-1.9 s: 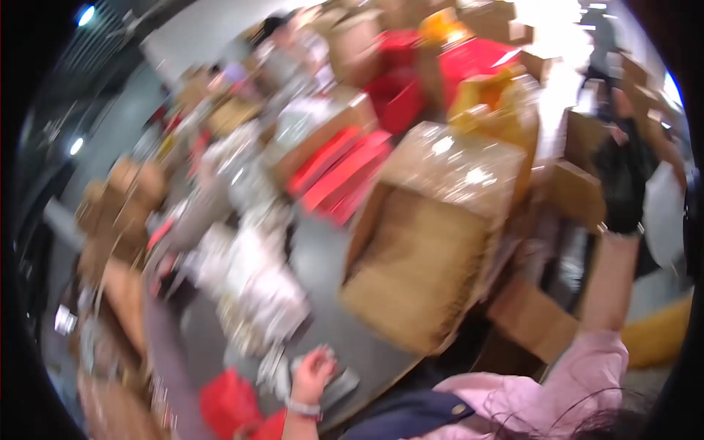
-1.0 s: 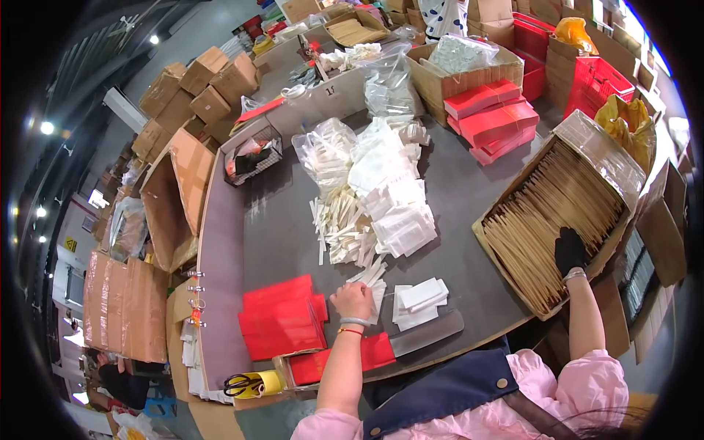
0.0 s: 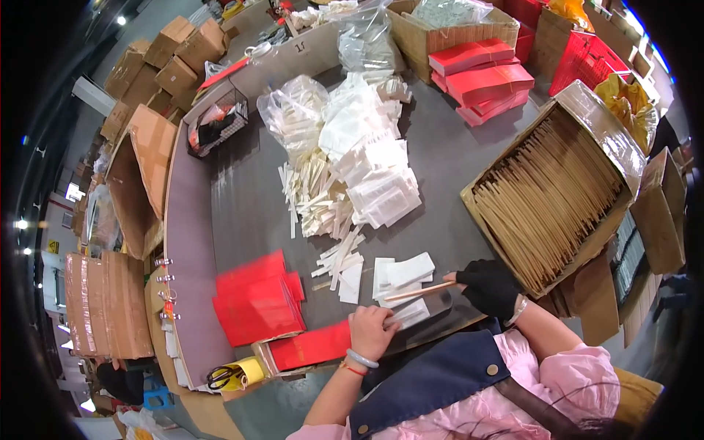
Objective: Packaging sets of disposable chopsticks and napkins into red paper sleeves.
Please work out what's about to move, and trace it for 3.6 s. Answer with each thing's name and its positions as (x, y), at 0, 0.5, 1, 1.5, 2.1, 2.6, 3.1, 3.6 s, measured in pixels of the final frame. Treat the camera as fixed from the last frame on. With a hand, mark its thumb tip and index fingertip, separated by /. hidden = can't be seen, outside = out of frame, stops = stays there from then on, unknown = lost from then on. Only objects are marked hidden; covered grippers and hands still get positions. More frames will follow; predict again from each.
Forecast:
flat metal guide blade: (433, 305) (433, 305) (412, 310) (416, 307) (404, 319) (426, 315) stops
red paper sleeve: (321, 344) (330, 344) (332, 342) (257, 315) stops
red paper sleeve: hidden hidden hidden (323, 344) (322, 341) (259, 314) stops
pair of wooden chopsticks: (422, 290) (407, 310) hidden hidden hidden hidden hidden hidden
white napkin with wrapped toothpick: hidden hidden hidden (413, 269) (413, 269) (413, 269) (411, 268) (408, 316)
left hand: (400, 326)/(388, 315) (393, 339)/(381, 311) (386, 329)/(392, 317) (381, 326)/(345, 307) (375, 322)/(345, 301) (358, 281)/(354, 280) (401, 280)/(394, 268) (394, 332)/(386, 313)
right hand: (463, 287)/(452, 280) (428, 308)/(427, 302) (416, 325)/(412, 298) (432, 321)/(432, 289) (393, 344)/(388, 312) (538, 223)/(547, 211) (553, 217)/(556, 211) (462, 294)/(453, 282)

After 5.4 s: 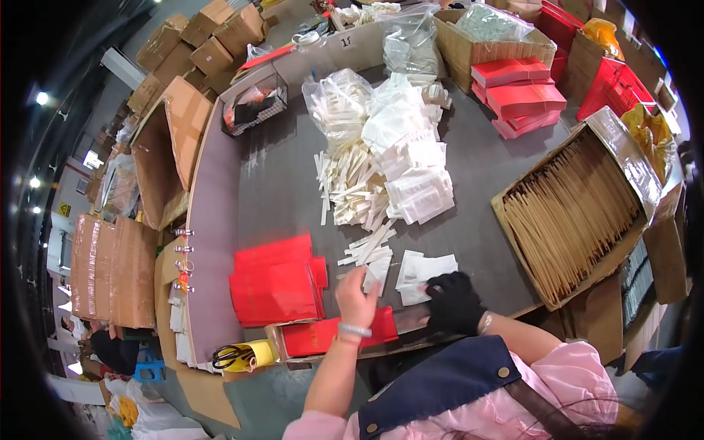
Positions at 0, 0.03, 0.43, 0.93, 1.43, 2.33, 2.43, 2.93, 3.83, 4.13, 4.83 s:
flat metal guide blade: (416, 318) (415, 319) (439, 310) (439, 310) (439, 310) (446, 297) (448, 303) (443, 307) stops
red paper sleeve: (336, 333) (336, 333) (336, 333) (336, 333) (337, 334) (276, 303) stops
white napkin with wrapped toothpick: hidden hidden (436, 267) (436, 269) (420, 317) hidden hidden hidden hidden hidden hidden
left hand: (379, 287)/(362, 272) (371, 274)/(358, 262) (385, 261)/(382, 261) (423, 283)/(416, 274) (398, 340)/(390, 311) (351, 307)/(339, 287) (394, 323)/(362, 299) (398, 324)/(366, 299) (361, 255)/(359, 257) (416, 272)/(414, 261) (419, 274)/(420, 263)
right hand: (422, 321)/(424, 292) (427, 314)/(430, 285) (571, 238)/(579, 226) (575, 232)/(579, 228) (475, 306)/(470, 296) (451, 316)/(460, 292) (448, 321)/(455, 292) (448, 324)/(452, 296) (573, 231)/(583, 220) (570, 233)/(574, 226) (569, 232)/(572, 226)

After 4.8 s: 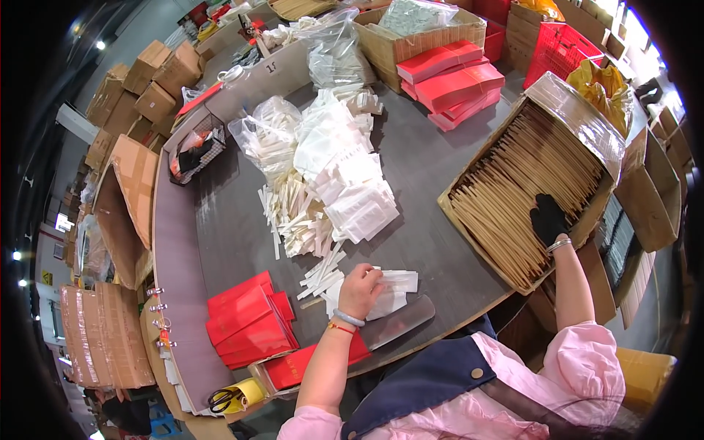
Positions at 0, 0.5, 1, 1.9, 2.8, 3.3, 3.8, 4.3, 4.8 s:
flat metal guide blade: (400, 322) (400, 322) (400, 322) (399, 323) (412, 319) (416, 316) (422, 286) stops
red paper sleeve: (312, 362) (312, 362) (315, 362) (303, 351) (252, 341) stops
pair of wooden chopsticks: hidden (459, 234) (408, 323) hidden hidden hidden hidden hidden hidden
white napkin with wrapped toothpick: (396, 282) (401, 317) (395, 326) hidden hidden hidden hidden hidden hidden
left hand: (382, 287)/(380, 277) (386, 324)/(381, 318) (371, 357)/(356, 330) (355, 347)/(357, 334) (373, 336)/(338, 322) (377, 334)/(343, 320) (387, 334)/(354, 316) (385, 333)/(358, 317) (384, 344)/(361, 330)
right hand: (533, 209)/(535, 202) (494, 248)/(491, 240) (442, 312)/(435, 307) (418, 329)/(411, 302) (437, 328)/(426, 301) (438, 325)/(430, 299) (445, 302)/(443, 279) (394, 321)/(396, 311) (386, 322)/(386, 317)

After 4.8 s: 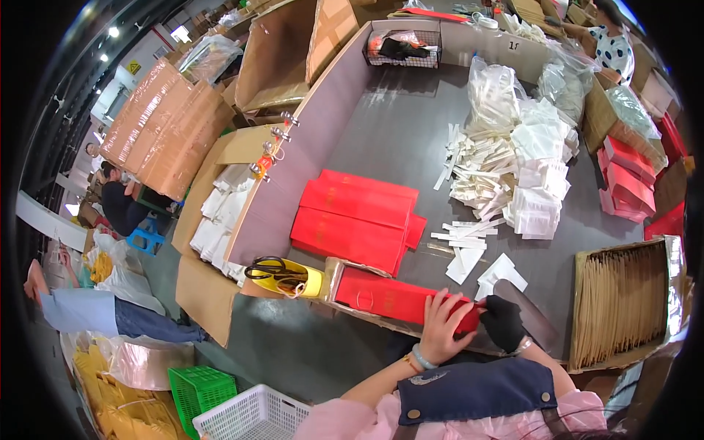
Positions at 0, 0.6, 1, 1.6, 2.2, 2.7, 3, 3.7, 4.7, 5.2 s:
red paper sleeve with a hole: (405, 302) (494, 291) (604, 352) (595, 302) hidden outside outside (615, 419) hidden hidden
left hand: (470, 329)/(470, 303) (434, 309)/(419, 284) (450, 303)/(450, 290) (580, 325)/(595, 269) (604, 422)/(634, 403) outside/(599, 427) outside/(596, 437) (561, 436)/(577, 438) (414, 165)/(409, 149) (432, 170)/(418, 153)
right hand: (479, 312)/(480, 308) (548, 309)/(545, 308) (608, 306)/(609, 303) (565, 313)/(565, 302) (550, 383)/(558, 372) (545, 388)/(555, 379) (560, 389)/(568, 372) (606, 388)/(608, 386) (637, 165)/(635, 167) (473, 32)/(477, 40)

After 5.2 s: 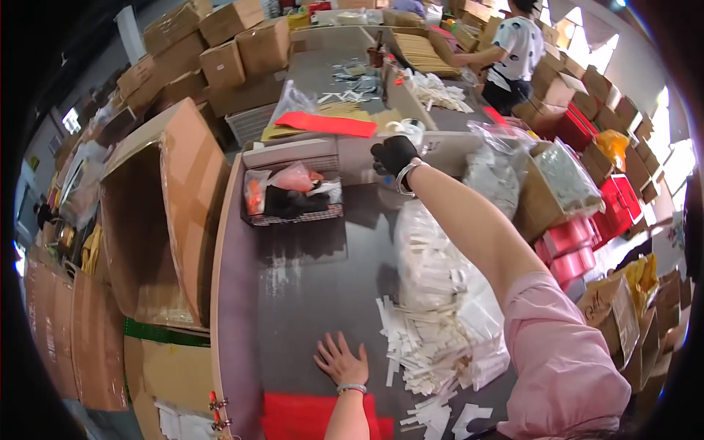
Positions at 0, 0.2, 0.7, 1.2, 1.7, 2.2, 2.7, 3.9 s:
flat metal guide blade: (491, 420) (491, 420) (491, 420) (491, 420) (491, 420) (491, 420) hidden (489, 435)
red paper sleeve: (326, 124) (317, 129) (317, 125) (314, 128) (340, 80) (536, 378) outside outside
left hand: (368, 344)/(345, 329) (359, 355)/(335, 341) (364, 354)/(340, 339) (364, 353)/(340, 339) (363, 350)/(338, 336) (357, 354)/(344, 340) outside outside
right hand: (382, 147)/(387, 155) (349, 137)/(353, 153) (355, 153)/(361, 152) (372, 128)/(374, 134) (376, 83)/(374, 86) (578, 329)/(576, 326) outside/(509, 439) outside/(512, 423)

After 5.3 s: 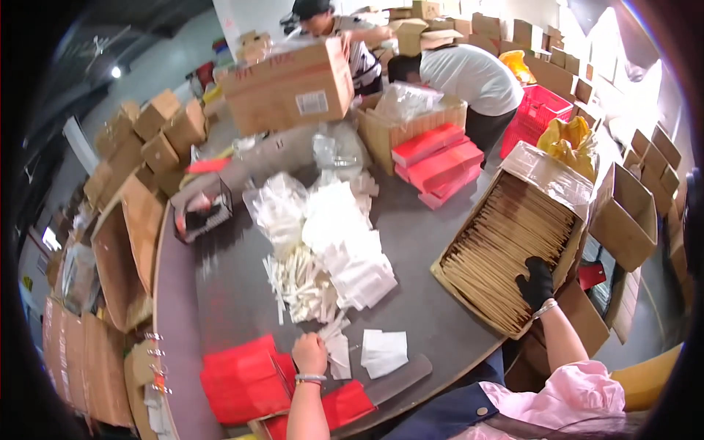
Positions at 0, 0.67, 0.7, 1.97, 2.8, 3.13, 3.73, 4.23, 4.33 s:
white napkin with wrapped toothpick: (386, 343) (386, 343) (386, 343) (385, 324) (385, 327) (383, 329) (385, 332) (395, 364) (397, 364)
left hand: (319, 341)/(318, 341) (320, 335)/(317, 334) (321, 335)/(317, 334) (373, 325)/(372, 324) (377, 327)/(373, 326) (375, 329)/(371, 328) (374, 333)/(369, 333) (391, 368)/(385, 367) (393, 374)/(388, 374)

